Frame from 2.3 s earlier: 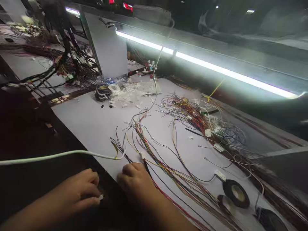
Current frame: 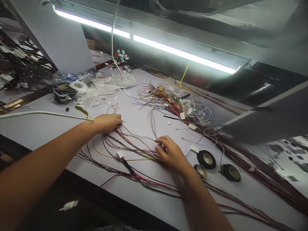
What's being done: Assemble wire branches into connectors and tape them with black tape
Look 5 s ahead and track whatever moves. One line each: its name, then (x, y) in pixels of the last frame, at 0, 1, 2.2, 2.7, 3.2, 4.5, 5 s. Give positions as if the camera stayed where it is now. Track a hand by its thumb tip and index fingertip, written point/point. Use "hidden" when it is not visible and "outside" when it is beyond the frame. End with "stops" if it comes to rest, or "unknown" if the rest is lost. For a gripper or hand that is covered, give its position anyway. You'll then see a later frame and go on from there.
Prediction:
multicolored wire harness: (142, 157) (150, 160) (151, 166) (144, 160) stops
small black connector: (67, 110) (67, 110) (67, 110) (67, 110) hidden (124, 180) (125, 181)
left hand: (119, 125)/(117, 129) (122, 126)/(117, 129) (161, 151)/(165, 155) (123, 129)/(126, 126) (70, 111)/(72, 112) (118, 179)/(119, 178) (120, 180)/(121, 180)
right hand: (158, 148)/(154, 143) (175, 168)/(173, 173) unknown

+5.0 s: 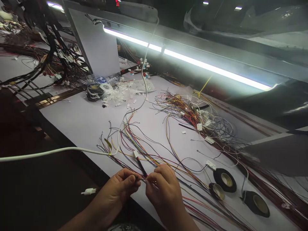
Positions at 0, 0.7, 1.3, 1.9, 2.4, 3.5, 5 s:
multicolored wire harness: (156, 164) (156, 164) (155, 165) (155, 165) (156, 167) (136, 152) (135, 151)
left hand: (136, 177)/(136, 177) (137, 177)/(137, 177) (135, 179)/(138, 180) (133, 179)/(135, 180) (86, 192)/(88, 188) (127, 129)/(132, 131) (125, 130)/(127, 128)
right hand: (152, 178)/(150, 183) (149, 178)/(149, 184) (145, 179)/(144, 185) (142, 180)/(141, 186) (106, 188)/(106, 190) (126, 139)/(124, 142) (129, 140)/(128, 142)

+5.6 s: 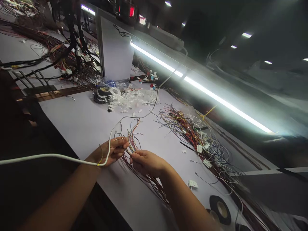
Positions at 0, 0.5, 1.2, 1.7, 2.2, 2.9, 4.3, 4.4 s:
multicolored wire harness: (142, 173) (142, 174) (144, 171) (151, 175) (156, 179) (151, 179) (148, 174) (149, 176)
large black tape roll: (220, 209) (220, 209) (220, 209) (220, 209) (220, 204) (157, 153) (144, 149) (142, 149)
left hand: (128, 140)/(124, 145) (127, 140)/(123, 145) (139, 149)/(140, 147) unknown
right hand: (132, 154)/(132, 163) (132, 152)/(130, 159) (141, 155)/(140, 160) (152, 162)/(150, 153) (229, 224)/(219, 204) (162, 167)/(158, 156) (141, 157)/(141, 144) (142, 154)/(145, 144)

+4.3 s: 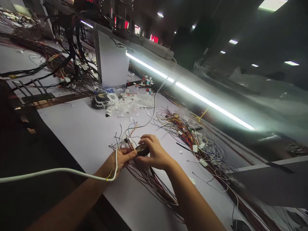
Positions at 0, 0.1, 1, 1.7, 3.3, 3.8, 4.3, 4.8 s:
multicolored wire harness: (147, 175) (147, 176) (145, 184) (154, 183) (176, 197) (172, 191) (173, 193) (168, 192)
large black tape roll: (142, 150) (140, 151) (140, 164) (146, 164) hidden (182, 175) (165, 177) (181, 184)
left hand: (138, 151)/(138, 154) (138, 150)/(139, 153) (144, 149)/(144, 150) (154, 143)/(153, 145) (186, 183)/(181, 184) (172, 150)/(171, 154) (186, 164)/(180, 164) (175, 158)/(171, 162)
right hand: (139, 159)/(139, 146) (140, 155)/(142, 146) (146, 167)/(143, 154) (158, 172)/(154, 159) unknown

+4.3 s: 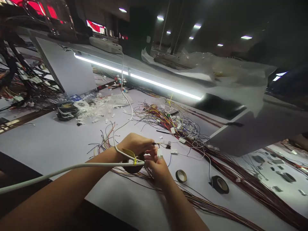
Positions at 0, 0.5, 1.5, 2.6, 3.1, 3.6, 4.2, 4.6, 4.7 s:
multicolored wire harness: (147, 175) (141, 175) (148, 175) (139, 169) (151, 172) (150, 173) (140, 168) stops
large black tape roll: (133, 163) (149, 164) (141, 166) hidden (129, 200) (199, 173) (203, 172) stops
left hand: (154, 146)/(151, 148) (142, 144)/(142, 149) (148, 143)/(143, 149) (142, 160)/(139, 169) (142, 157)/(141, 162) (142, 153)/(140, 144) (126, 155)/(123, 149) (98, 143)/(84, 149) (91, 141)/(76, 148)
right hand: (143, 158)/(145, 147) (150, 162)/(150, 155) (143, 167)/(143, 156) (144, 163)/(142, 160) (127, 209)/(130, 207) (191, 176)/(188, 167) (146, 156)/(144, 152) (151, 150)/(148, 145) (151, 152)/(147, 147)

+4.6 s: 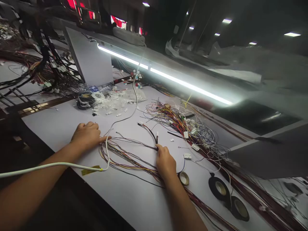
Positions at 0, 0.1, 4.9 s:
multicolored wire harness: (147, 167) (146, 167) (131, 161)
left hand: (109, 135)/(96, 139) (103, 132)/(89, 136) (109, 177)/(111, 169)
right hand: (160, 152)/(158, 145) (160, 153)/(156, 147) (138, 183)/(130, 181)

